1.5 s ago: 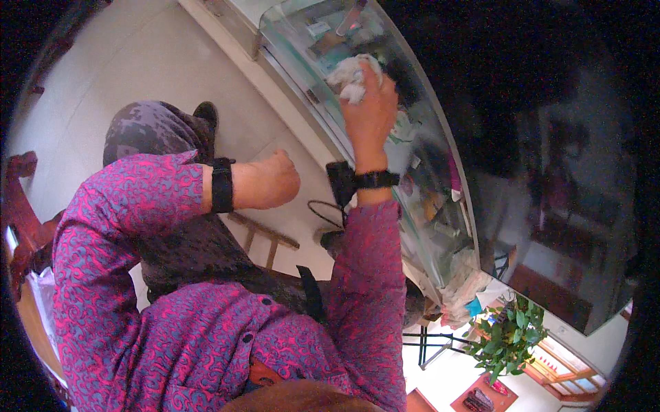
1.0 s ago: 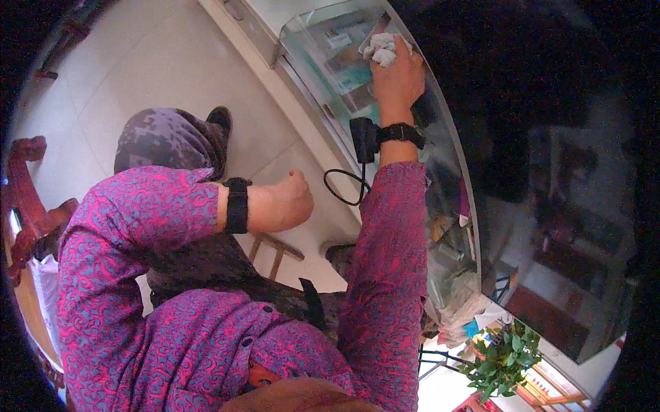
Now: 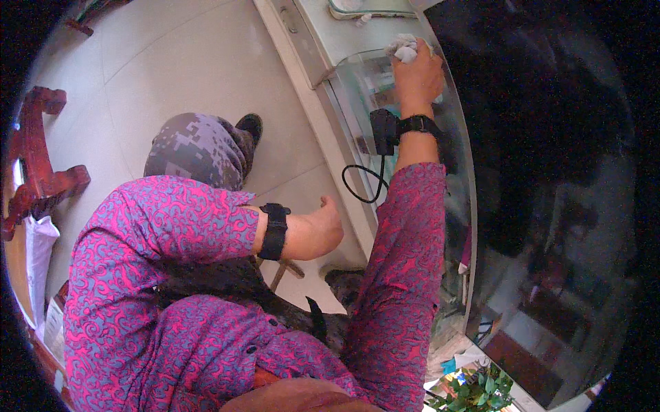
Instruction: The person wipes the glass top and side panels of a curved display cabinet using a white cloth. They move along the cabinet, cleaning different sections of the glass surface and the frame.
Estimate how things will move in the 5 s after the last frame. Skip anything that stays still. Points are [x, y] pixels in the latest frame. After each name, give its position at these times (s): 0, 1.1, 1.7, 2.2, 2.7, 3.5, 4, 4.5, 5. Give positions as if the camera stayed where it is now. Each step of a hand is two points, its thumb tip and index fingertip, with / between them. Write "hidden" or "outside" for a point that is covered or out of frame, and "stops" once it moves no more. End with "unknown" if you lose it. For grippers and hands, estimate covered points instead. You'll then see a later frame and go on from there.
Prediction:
white cloth: [405, 48] [358, 86] [454, 197] [442, 155] [432, 271] [441, 295] [432, 156] [442, 188] [389, 77]
left hand: [312, 244]/[319, 233] [302, 238]/[309, 230] [296, 233]/[298, 222] [302, 229]/[309, 221] [297, 229]/[298, 223] [302, 223]/[302, 219] [305, 227]/[305, 222] [299, 233]/[302, 224] [308, 247]/[312, 231]
right hand: [395, 55]/[418, 39] [365, 101]/[359, 73] [440, 200]/[468, 191] [431, 164]/[457, 152] [421, 276]/[448, 269] [434, 290]/[453, 291] [421, 162]/[447, 152] [431, 192]/[458, 183] [384, 92]/[402, 66]

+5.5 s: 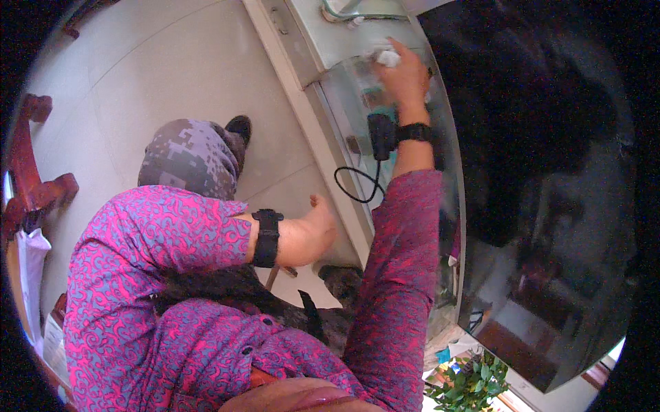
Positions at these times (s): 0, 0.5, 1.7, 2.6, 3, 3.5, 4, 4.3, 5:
white cloth: [388, 57] [402, 68] [374, 194] [406, 261] [394, 229] [413, 270] [403, 265] [421, 294] [410, 314]
left hand: [309, 257]/[312, 230] [307, 244]/[312, 228] [309, 244]/[315, 229] [299, 211]/[306, 203] [290, 200]/[305, 182] [305, 183]/[311, 167] [313, 161]/[313, 147] [309, 156]/[310, 143] [306, 158]/[308, 145]
right hand: [374, 64]/[389, 42] [392, 77]/[413, 58] [372, 210]/[377, 182] [394, 275]/[414, 258] [391, 242]/[402, 224] [398, 277]/[421, 269] [387, 271]/[411, 264] [408, 294]/[431, 300] [416, 317]/[415, 316]

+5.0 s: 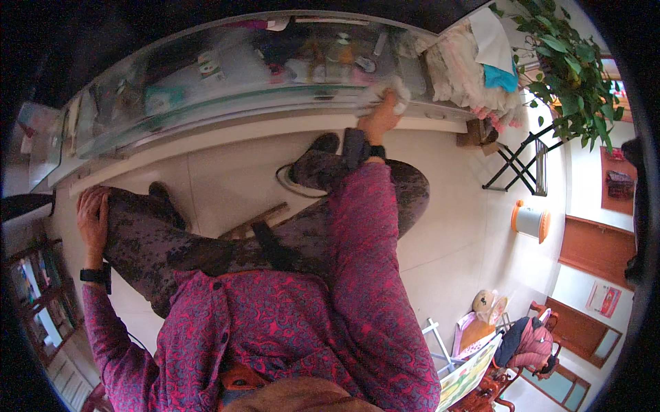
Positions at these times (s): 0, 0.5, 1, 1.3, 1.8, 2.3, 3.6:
white cloth: [383, 95] [295, 107] [276, 76] [222, 100] [180, 117] [174, 56] [153, 122]
left hand: [101, 197]/[102, 191] [102, 200]/[101, 193] [100, 219]/[100, 215] [99, 221]/[100, 217] [99, 231]/[100, 227] [102, 238]/[103, 234] [100, 237]/[101, 234]
right hand: [386, 88]/[393, 89] [292, 102]/[311, 101] [273, 91]/[283, 58] [229, 113]/[214, 86] [193, 127]/[172, 108] [171, 67]/[173, 41] [170, 127]/[145, 117]

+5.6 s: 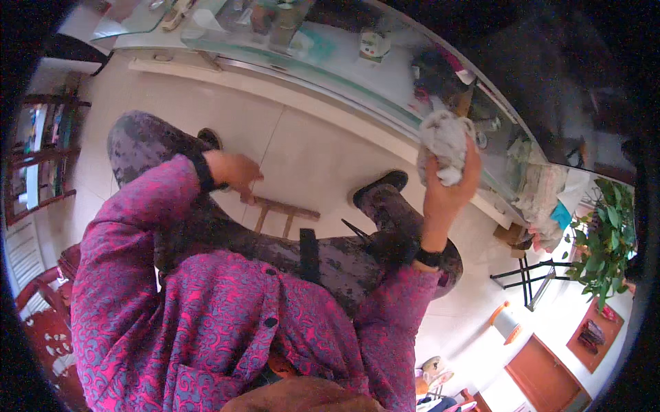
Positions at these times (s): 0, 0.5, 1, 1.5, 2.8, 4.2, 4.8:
white cloth: [444, 144] [365, 151] [303, 112] [306, 102] [311, 94] [262, 80] [291, 87]
left hand: [244, 205]/[254, 184] [142, 121]/[141, 106] [132, 124]/[137, 119] [121, 131]/[128, 125] [115, 159]/[119, 144] [117, 182]/[120, 162] [116, 179]/[119, 159]
right hand: [429, 153]/[463, 131] [359, 163]/[371, 133] [300, 124]/[307, 97] [306, 111]/[313, 97] [304, 104]/[320, 83] [259, 92]/[268, 69] [289, 100]/[294, 71]

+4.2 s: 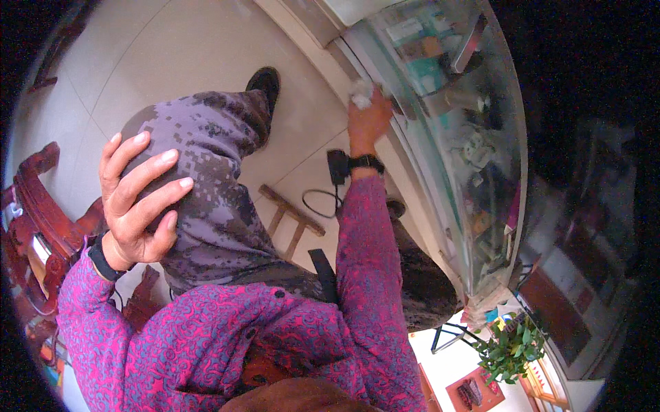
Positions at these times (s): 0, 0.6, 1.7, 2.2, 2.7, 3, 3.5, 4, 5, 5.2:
white cloth: [361, 94] [384, 125] [364, 78] [364, 75] [350, 152] [431, 110] [520, 227] [435, 118] [448, 13] [393, 44]
left hand: [167, 212]/[180, 181] [164, 205]/[178, 173] [166, 214]/[178, 184] [167, 207]/[179, 176] [167, 180]/[179, 155] [180, 169]/[191, 147] [201, 165]/[207, 137] [207, 49]/[209, 21] [231, 101]/[229, 81] [231, 102]/[229, 80]
right hand: [349, 103]/[375, 87] [372, 133]/[399, 115] [350, 86]/[373, 77] [359, 82]/[382, 76] [336, 155]/[351, 143] [427, 122]/[442, 98] [518, 228]/[537, 216] [423, 125]/[453, 104] [429, 23]/outside [401, 72]/[407, 29]

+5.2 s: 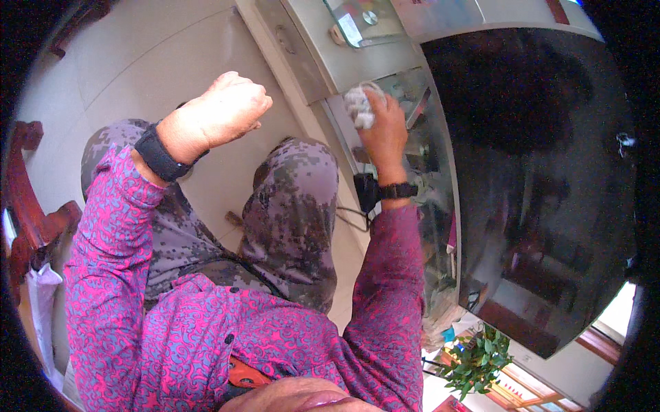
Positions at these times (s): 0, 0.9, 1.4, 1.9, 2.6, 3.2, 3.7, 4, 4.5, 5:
white cloth: [361, 105] [354, 82] [397, 95] [424, 153] [437, 202] [390, 165] [365, 111] [398, 226] [403, 203] [423, 157]
left hand: [250, 128]/[254, 111] [251, 127]/[254, 112] [253, 129]/[257, 115] [253, 131]/[256, 118] [259, 131]/[258, 122] [256, 136]/[260, 124] [256, 129]/[259, 115] [245, 133]/[248, 118] [253, 152]/[255, 138] [257, 145]/[260, 140]
right hand: [363, 125]/[373, 94] [353, 96]/[359, 69] [391, 110]/[406, 85] [415, 156]/[440, 145] [430, 207]/[450, 199] [385, 183]/[400, 153] [363, 131]/[372, 100] [387, 242]/[409, 221] [392, 209]/[417, 193] [412, 165]/[437, 150]

